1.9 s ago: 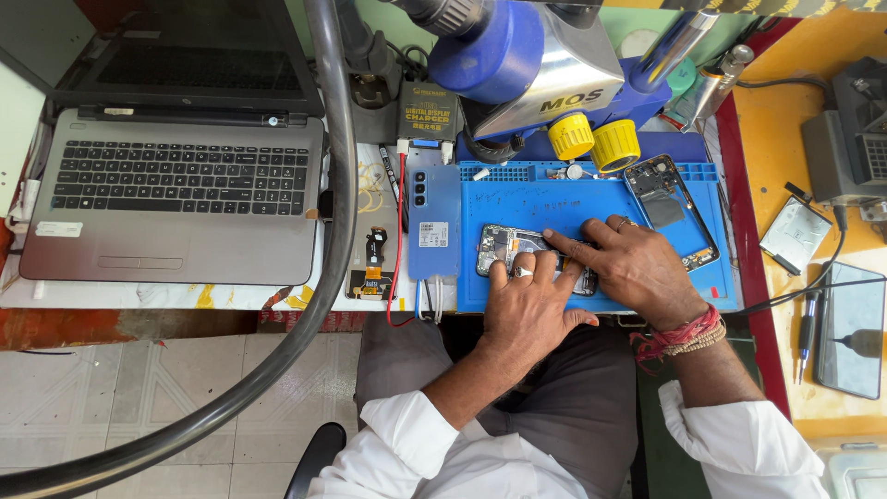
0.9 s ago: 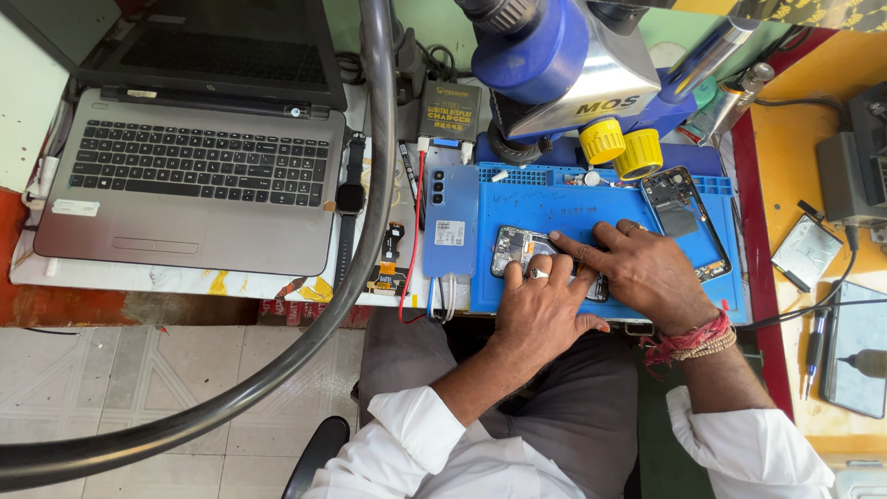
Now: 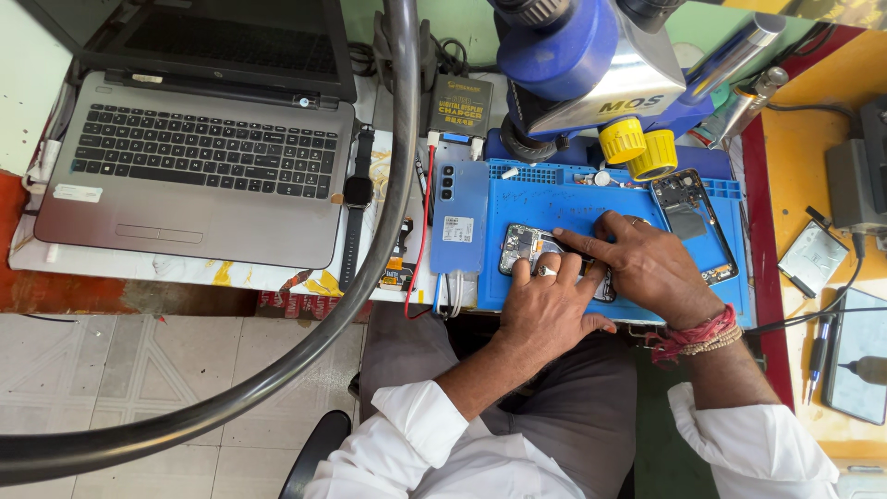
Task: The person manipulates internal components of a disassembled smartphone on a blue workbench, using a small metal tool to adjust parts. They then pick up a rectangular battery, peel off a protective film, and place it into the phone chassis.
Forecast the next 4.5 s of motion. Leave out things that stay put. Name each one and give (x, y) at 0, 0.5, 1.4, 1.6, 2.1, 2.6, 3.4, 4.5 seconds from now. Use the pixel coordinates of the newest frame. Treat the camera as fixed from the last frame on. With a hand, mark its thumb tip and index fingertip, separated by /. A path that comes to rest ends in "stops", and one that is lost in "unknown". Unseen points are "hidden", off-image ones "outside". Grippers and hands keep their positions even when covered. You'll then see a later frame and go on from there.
left hand: (614, 329)/(595, 260) (614, 328)/(593, 265) (539, 231)/(544, 228) (537, 231)/(542, 231) (529, 230)/(537, 231) (537, 234)/(538, 230) (527, 225)/(540, 222) (569, 309)/(535, 246)

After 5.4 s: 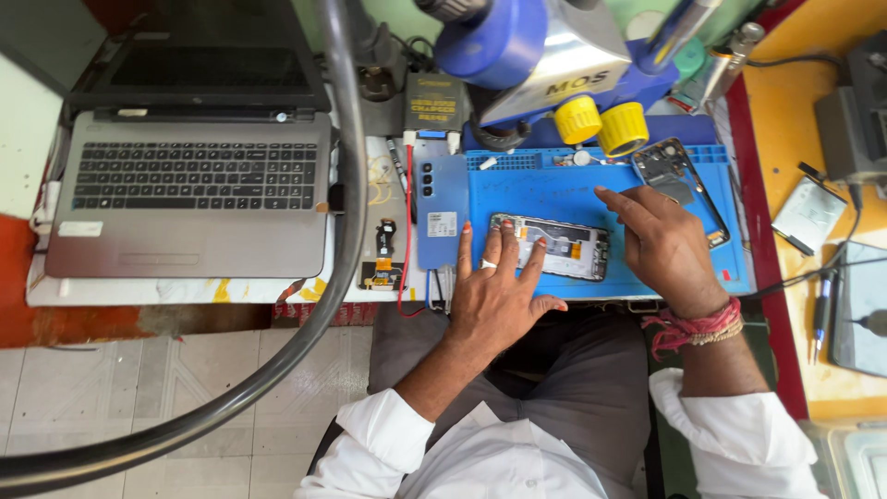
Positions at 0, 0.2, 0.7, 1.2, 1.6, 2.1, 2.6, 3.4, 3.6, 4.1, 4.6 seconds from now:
rectangular silver phone battery: (808, 215) (808, 215) (808, 215) (808, 215) (808, 215) (808, 215) (808, 215) (808, 215) (808, 215) (817, 207) (749, 221)
left hand: (567, 308)/(539, 239) (570, 308)/(540, 240) (589, 310)/(549, 236) (594, 318)/(585, 246) (595, 324)/(592, 255) (596, 332)/(593, 250) (595, 323)/(592, 260) (596, 323)/(576, 238) (590, 312)/(554, 232) (572, 298)/(551, 234) (549, 304)/(545, 293)
right hand: (630, 218)/(600, 190) (651, 236)/(632, 214) (640, 256)/(628, 240) (628, 273)/(615, 252) (637, 289)/(618, 264) (709, 220)/(728, 212) (715, 211)/(721, 213) (748, 208)/(770, 206) (754, 209)/(797, 216) (788, 219)/(809, 219) (756, 237)/(742, 248)

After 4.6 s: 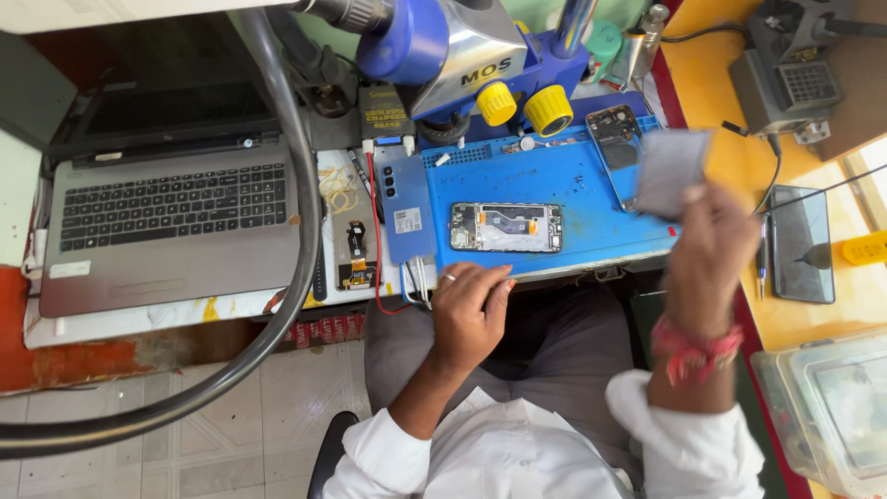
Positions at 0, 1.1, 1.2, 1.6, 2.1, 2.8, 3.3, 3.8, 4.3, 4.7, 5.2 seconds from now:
rectangular silver phone battery: (671, 175) (515, 344) (509, 342) (492, 353) (501, 335) (608, 235) (608, 232) (607, 234) (608, 236) (562, 247) (577, 259)
left hand: (510, 279)/(506, 270) (501, 343)/(488, 323) (488, 336)/(482, 328) (482, 335)/(475, 336) (479, 324)/(480, 316) (470, 242)/(469, 220) (475, 241)/(481, 214) (466, 244)/(467, 217) (449, 252)/(458, 215) (447, 253)/(446, 215) (443, 252)/(441, 209)
right hand: (689, 190)/(681, 203) (535, 336)/(537, 326) (533, 334)/(531, 322) (491, 384)/(486, 333) (504, 360)/(509, 316) (596, 257)/(619, 231) (593, 258)/(618, 233) (597, 256)/(620, 232) (603, 255)/(628, 228) (567, 266)/(581, 224) (621, 266)/(573, 235)

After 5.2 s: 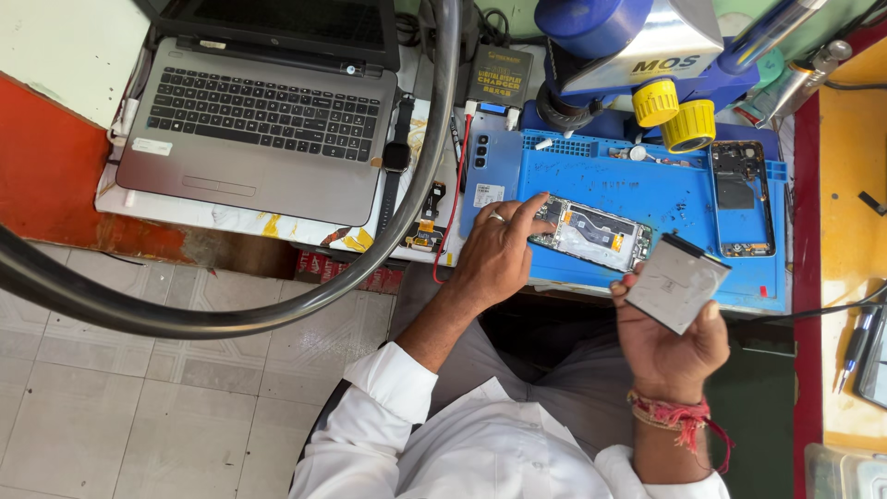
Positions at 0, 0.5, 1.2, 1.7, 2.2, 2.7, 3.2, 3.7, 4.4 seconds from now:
rectangular silver phone battery: (676, 284) (637, 290) (632, 292) (627, 293) (628, 293) (638, 298) (681, 323) (684, 319) (692, 315)
left hand: (524, 235)/(541, 191) (532, 242)/(550, 193) (562, 246)/(569, 212) (634, 300)/(629, 290) (633, 297)/(630, 293) (633, 283)/(628, 281) (650, 179)/(654, 170) (634, 171)/(650, 156) (630, 179)/(645, 169)
right hand: (722, 306)/(672, 259) (691, 299)/(630, 259) (680, 303)/(627, 261) (658, 313)/(620, 275) (653, 315)/(627, 284) (665, 319)/(641, 286) (708, 344)/(681, 308) (721, 338)/(680, 292) (742, 329)/(691, 284)

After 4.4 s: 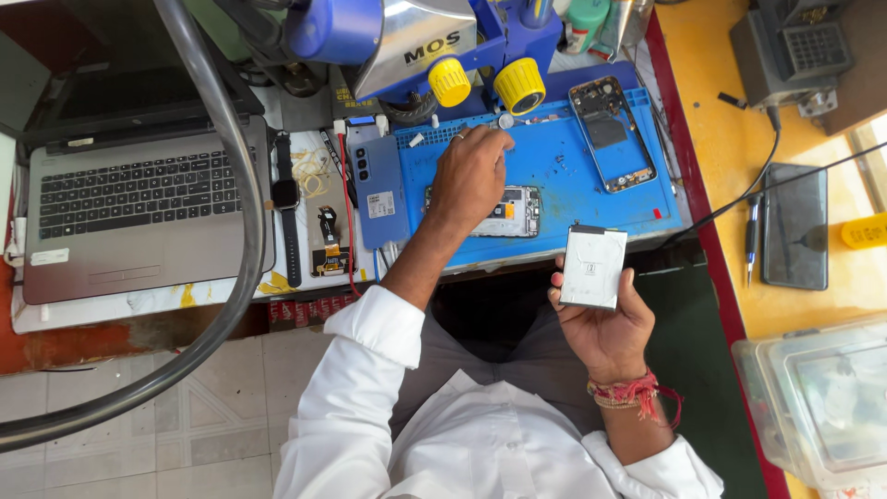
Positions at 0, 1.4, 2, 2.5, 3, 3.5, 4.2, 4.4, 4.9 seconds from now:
rectangular silver phone battery: (592, 268) (549, 277) (571, 255) (518, 268) (506, 283) (632, 214) (486, 220) (476, 218) (470, 218)
left hand: (499, 158)/(507, 145) (522, 237)/(526, 250) (557, 376)/(552, 336) (509, 293)/(518, 291) (514, 315)/(511, 307) (448, 279)/(419, 230) (436, 237)/(414, 187) stops
right hand: (635, 269)/(586, 238) (587, 270)/(539, 253) (605, 267)/(564, 230) (508, 288)/(536, 251) (513, 311)/(516, 268) (610, 256)/(664, 201) (498, 245)/(473, 198) (488, 240)/(458, 195) (484, 244)/(449, 195)

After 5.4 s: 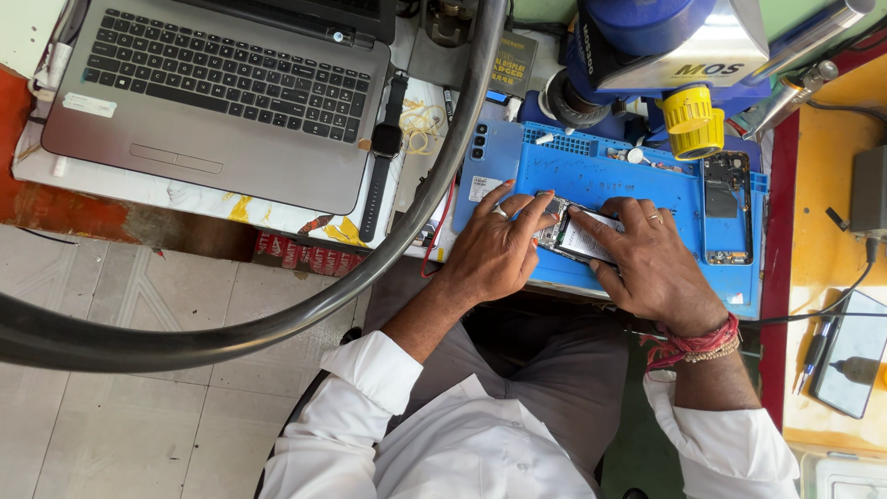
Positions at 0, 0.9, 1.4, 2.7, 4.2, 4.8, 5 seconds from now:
left hand: (532, 239)/(545, 188) (532, 240)/(546, 189) (532, 240)/(547, 191) (530, 242)/(550, 192) (527, 241)/(548, 198) (542, 251)/(561, 210) (563, 282)/(583, 237)
right hand: (595, 265)/(575, 208) (600, 266)/(576, 206) (600, 266)/(569, 206) (596, 267)/(570, 207) (595, 268)/(591, 234) stops

